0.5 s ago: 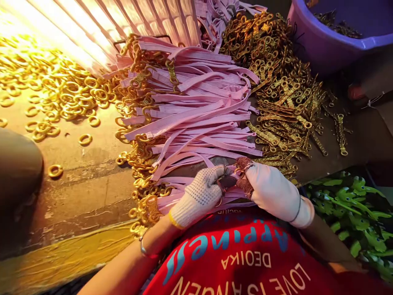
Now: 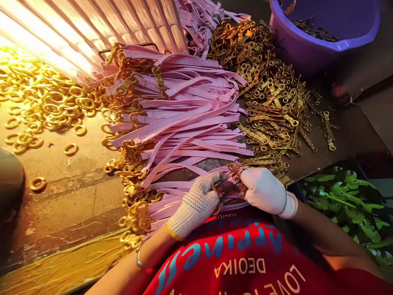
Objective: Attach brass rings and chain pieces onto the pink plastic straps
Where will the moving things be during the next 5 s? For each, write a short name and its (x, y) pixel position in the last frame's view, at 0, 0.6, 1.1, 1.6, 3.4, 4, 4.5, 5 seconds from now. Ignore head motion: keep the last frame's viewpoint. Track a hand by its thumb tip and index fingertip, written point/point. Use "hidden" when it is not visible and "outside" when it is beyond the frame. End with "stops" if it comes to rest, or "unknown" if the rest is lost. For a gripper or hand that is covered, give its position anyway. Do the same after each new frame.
handful of brass rings: (217, 205) (216, 200) (214, 177) (213, 181) hidden (195, 173) (201, 181) (206, 189)
brass chain piece: (235, 170) (241, 178) hidden hidden hidden hidden hidden hidden
brass chain piece: hidden hidden hidden (255, 119) (236, 185) hidden hidden hidden
pink plastic strap: hidden hidden hidden hidden (186, 164) (203, 200) hidden hidden
left hand: (234, 183)/(235, 183) (231, 183)/(232, 182) (215, 152)/(233, 163) (224, 167)/(231, 179) unknown
right hand: (249, 185)/(241, 184) (245, 190)/(245, 192) (254, 118)/(252, 121) (253, 123)/(248, 119) (247, 192)/(242, 190) (229, 173)/(227, 172) (231, 186)/(230, 187) (240, 178)/(234, 175)

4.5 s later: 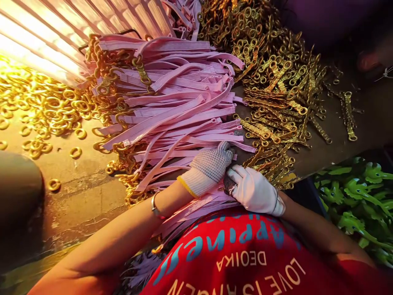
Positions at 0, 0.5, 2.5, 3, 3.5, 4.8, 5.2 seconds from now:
handful of brass rings: (187, 187) (194, 195) hidden (201, 189) hidden (195, 211) (196, 203)
brass chain piece: hidden hidden (302, 108) (266, 138) (212, 182) (217, 177) (227, 171)
left hand: (231, 162)/(235, 156) (214, 164)/(208, 183) unknown
right hand: (228, 185)/(228, 185) (236, 178)/(230, 174) (295, 108)/(299, 99) (270, 70)/(264, 67) (197, 195)/(191, 181) (216, 190)/(210, 179) (228, 189)/(229, 188)

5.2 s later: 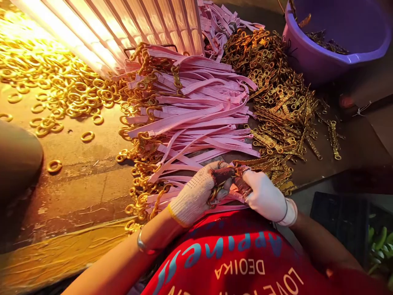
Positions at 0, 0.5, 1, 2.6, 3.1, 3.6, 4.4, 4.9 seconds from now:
handful of brass rings: (215, 193) (215, 197) (215, 202) (213, 184) (220, 186) (218, 194) hidden hidden
brass chain piece: (238, 171) (250, 164) hidden hidden hidden hidden hidden hidden
brass chain piece: hidden hidden hidden (318, 133) (315, 123) (226, 182) (226, 181) hidden
pink plastic strap: (187, 167) (208, 183) hidden hidden hidden hidden hidden hidden
left hand: (233, 169)/(227, 182) (225, 131)/(224, 132) (233, 173)/(226, 189) (220, 164)/(229, 167) (229, 172)/(239, 167) (227, 172)/(233, 179) (211, 178)/(214, 178) (220, 180)/(216, 180)
right hand: (238, 187)/(238, 186) (257, 176)/(251, 176) (240, 186)/(235, 173) (307, 136)/(310, 133) (306, 131)/(302, 124) (225, 188)/(214, 176) (222, 189)/(212, 179) unknown

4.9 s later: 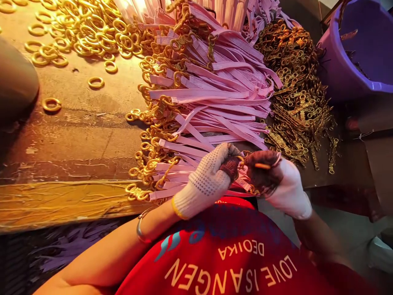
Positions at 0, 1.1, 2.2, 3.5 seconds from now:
brass chain piece: hidden (248, 167) (245, 163) (286, 162)

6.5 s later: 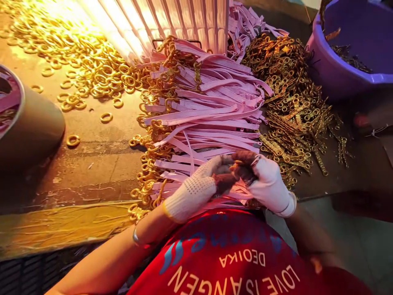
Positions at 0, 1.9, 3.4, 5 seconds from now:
left hand: (237, 173)/(236, 168) (176, 149)/(184, 145) (222, 175)/(221, 182) (216, 162)/(226, 156)
right hand: (233, 172)/(227, 162) (224, 199)/(219, 194) (226, 182)/(223, 171) (315, 155)/(318, 150)

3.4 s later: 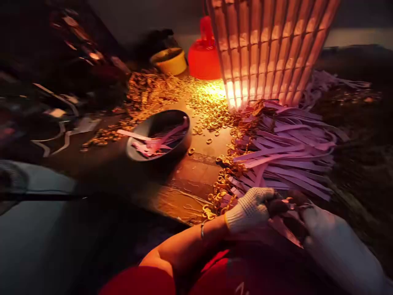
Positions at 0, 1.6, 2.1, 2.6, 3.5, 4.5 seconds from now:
handful of brass rings: hidden (277, 201) (288, 211) (284, 212) (279, 228) hidden
brass chain piece: hidden outside outside (308, 208) (300, 221) (313, 216)
pink plastic strap: hidden hidden hidden hidden (263, 189) (275, 191)
left hand: (294, 208)/(287, 215) (282, 194)/(292, 190) (310, 208)/(309, 205) (312, 205)/(311, 203) (303, 217)/(293, 218) (264, 172)/(273, 171)
right hand: (291, 218)/(289, 205) outside outside (315, 216)/(301, 199) (297, 237)/(299, 236) (315, 222)/(308, 211)

